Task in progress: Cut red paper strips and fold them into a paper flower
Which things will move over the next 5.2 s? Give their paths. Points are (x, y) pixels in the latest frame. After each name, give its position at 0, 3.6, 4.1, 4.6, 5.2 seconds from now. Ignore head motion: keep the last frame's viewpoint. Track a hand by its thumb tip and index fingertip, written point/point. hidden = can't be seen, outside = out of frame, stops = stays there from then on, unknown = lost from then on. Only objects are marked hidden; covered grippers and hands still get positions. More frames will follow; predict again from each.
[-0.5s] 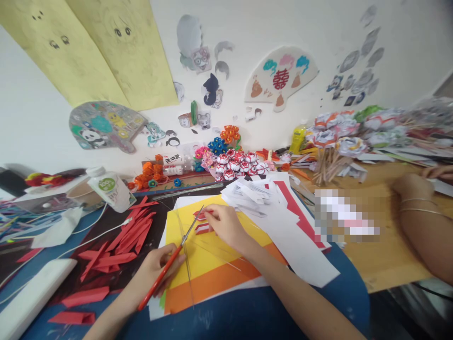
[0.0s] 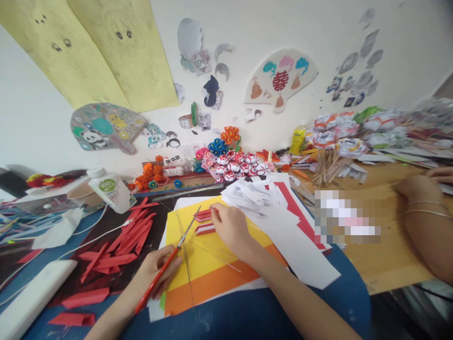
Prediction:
red and yellow handled scissors: (173, 253) (140, 260) (139, 301) (153, 279) (143, 282)
left hand: (186, 257)/(172, 270) (149, 249)/(146, 268) (124, 322)/(119, 331) (140, 296)/(141, 288) (135, 289)/(132, 292)
right hand: (215, 211)/(211, 211) (248, 165)/(250, 168) (186, 223)/(187, 228) (226, 218)/(227, 218) (211, 222)/(211, 223)

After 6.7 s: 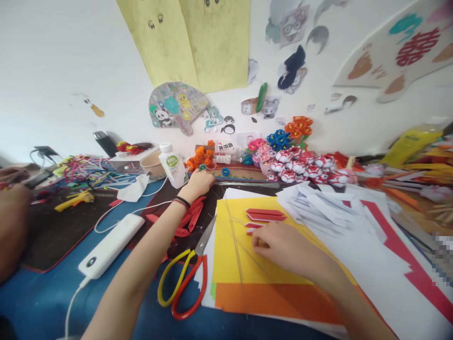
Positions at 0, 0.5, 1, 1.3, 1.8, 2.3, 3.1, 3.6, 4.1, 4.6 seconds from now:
long thin silver wire: hidden hidden (240, 183) (243, 187) (234, 220) (239, 233) (247, 249) (242, 247) (245, 248) (249, 256)
stack of folded red and white paper strips: (256, 231) (258, 231) (263, 223) (265, 222) (266, 224) (267, 224) (264, 224) hidden hidden hidden
left hand: (208, 183)/(210, 186) (209, 182)/(212, 182) (209, 185)/(211, 187) (221, 177)/(223, 179) (239, 192)/(241, 192) (239, 193)/(238, 194) (238, 218)/(240, 222) (232, 219)/(234, 222) (213, 201)/(218, 202) (217, 205)/(218, 206)
right hand: (260, 245)/(263, 255) (254, 224)/(255, 221) (262, 222)/(266, 222) (264, 221)/(271, 223) (267, 213)/(274, 220) (270, 215)/(275, 222) (266, 214)/(269, 221) (252, 223)/(252, 227) (255, 217)/(254, 221) (247, 248)/(250, 247)

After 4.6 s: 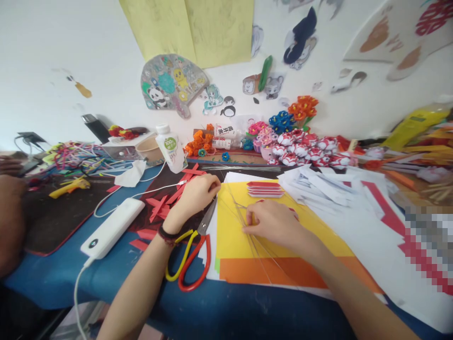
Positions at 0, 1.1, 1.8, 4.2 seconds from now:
red and yellow handled scissors: (198, 236) (195, 241) (195, 253) (220, 229)
long thin silver wire: (251, 234) (286, 235) hidden (259, 235)
left hand: (218, 187)/(219, 189) (182, 258)/(180, 256) (180, 314)/(224, 247) (241, 235)/(223, 248)
right hand: (249, 227)/(252, 226) (282, 194)/(286, 199) (279, 190)/(277, 194) (251, 261)/(232, 246)

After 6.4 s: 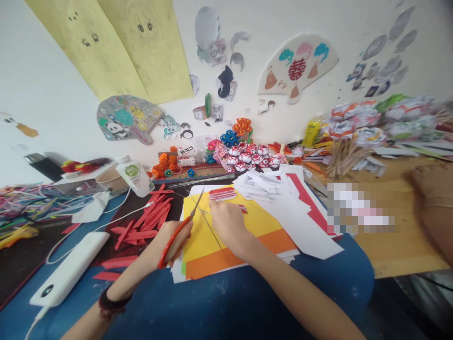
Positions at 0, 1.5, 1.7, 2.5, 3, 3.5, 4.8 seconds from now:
red and yellow handled scissors: hidden (183, 226) (181, 225) (182, 230) (182, 232) (185, 229) (173, 223)
long thin silver wire: (214, 225) (213, 225) (213, 225) (210, 223) (211, 222) (214, 220) (224, 229)
right hand: (219, 211)/(216, 210) (218, 211)/(214, 211) (217, 211)/(213, 210) (214, 211)/(210, 213) (214, 212)/(210, 214) (219, 214)/(214, 215) (222, 200)/(220, 209)

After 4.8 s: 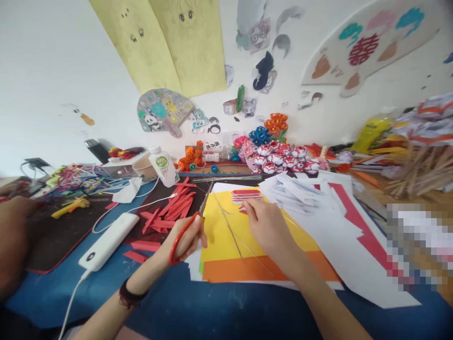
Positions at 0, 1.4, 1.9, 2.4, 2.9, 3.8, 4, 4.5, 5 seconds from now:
red and yellow handled scissors: (196, 220) (216, 235) (210, 231) (210, 225) (212, 225) (201, 232) (206, 229) (216, 237) (214, 240)
long thin silver wire: (248, 236) (246, 246) (247, 246) (247, 244) (248, 246) (252, 250) stops
left hand: (202, 215)/(204, 242) (226, 240)/(212, 246) (218, 238)/(207, 249) (223, 233)/(200, 253) (226, 231)/(209, 244) (210, 241)/(215, 230) (218, 238)/(214, 230) (229, 242)/(216, 249) (228, 241)/(213, 252)
right hand: (248, 204)/(244, 212) (245, 211)/(235, 217) (241, 210)/(238, 220) (241, 212)/(238, 218) (248, 214)/(244, 222) (256, 198)/(243, 198) (251, 201)/(239, 201) (238, 213)/(235, 226) (239, 214)/(241, 231)

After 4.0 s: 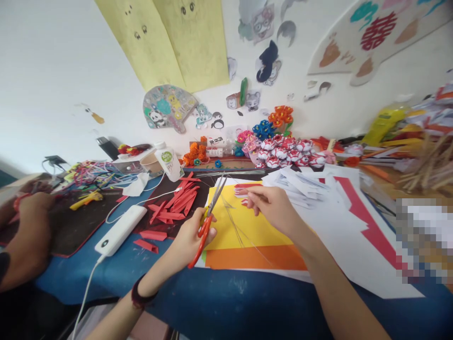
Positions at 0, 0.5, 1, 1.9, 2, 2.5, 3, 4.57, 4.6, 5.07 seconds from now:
red and yellow handled scissors: (207, 220) (217, 228) (215, 230) (219, 232) (218, 232) (216, 233) (213, 224) (192, 219) (192, 220) (193, 225)
left hand: (218, 228)/(216, 221) (229, 232)/(217, 239) (228, 231)/(214, 241) (235, 234)/(225, 248) (234, 232)/(221, 247) (231, 236)/(218, 249) (227, 228)/(209, 243) (197, 220)/(195, 240) (197, 220)/(195, 240) (192, 219)/(206, 239)
right hand: (251, 193)/(240, 194) (238, 205)/(235, 217) (239, 205)/(241, 222) (240, 201)/(238, 218) (241, 198)/(237, 215) (239, 201)/(237, 214) (234, 202)/(232, 213) (247, 190)/(250, 202) (245, 192)/(248, 204) (244, 202)/(242, 208)

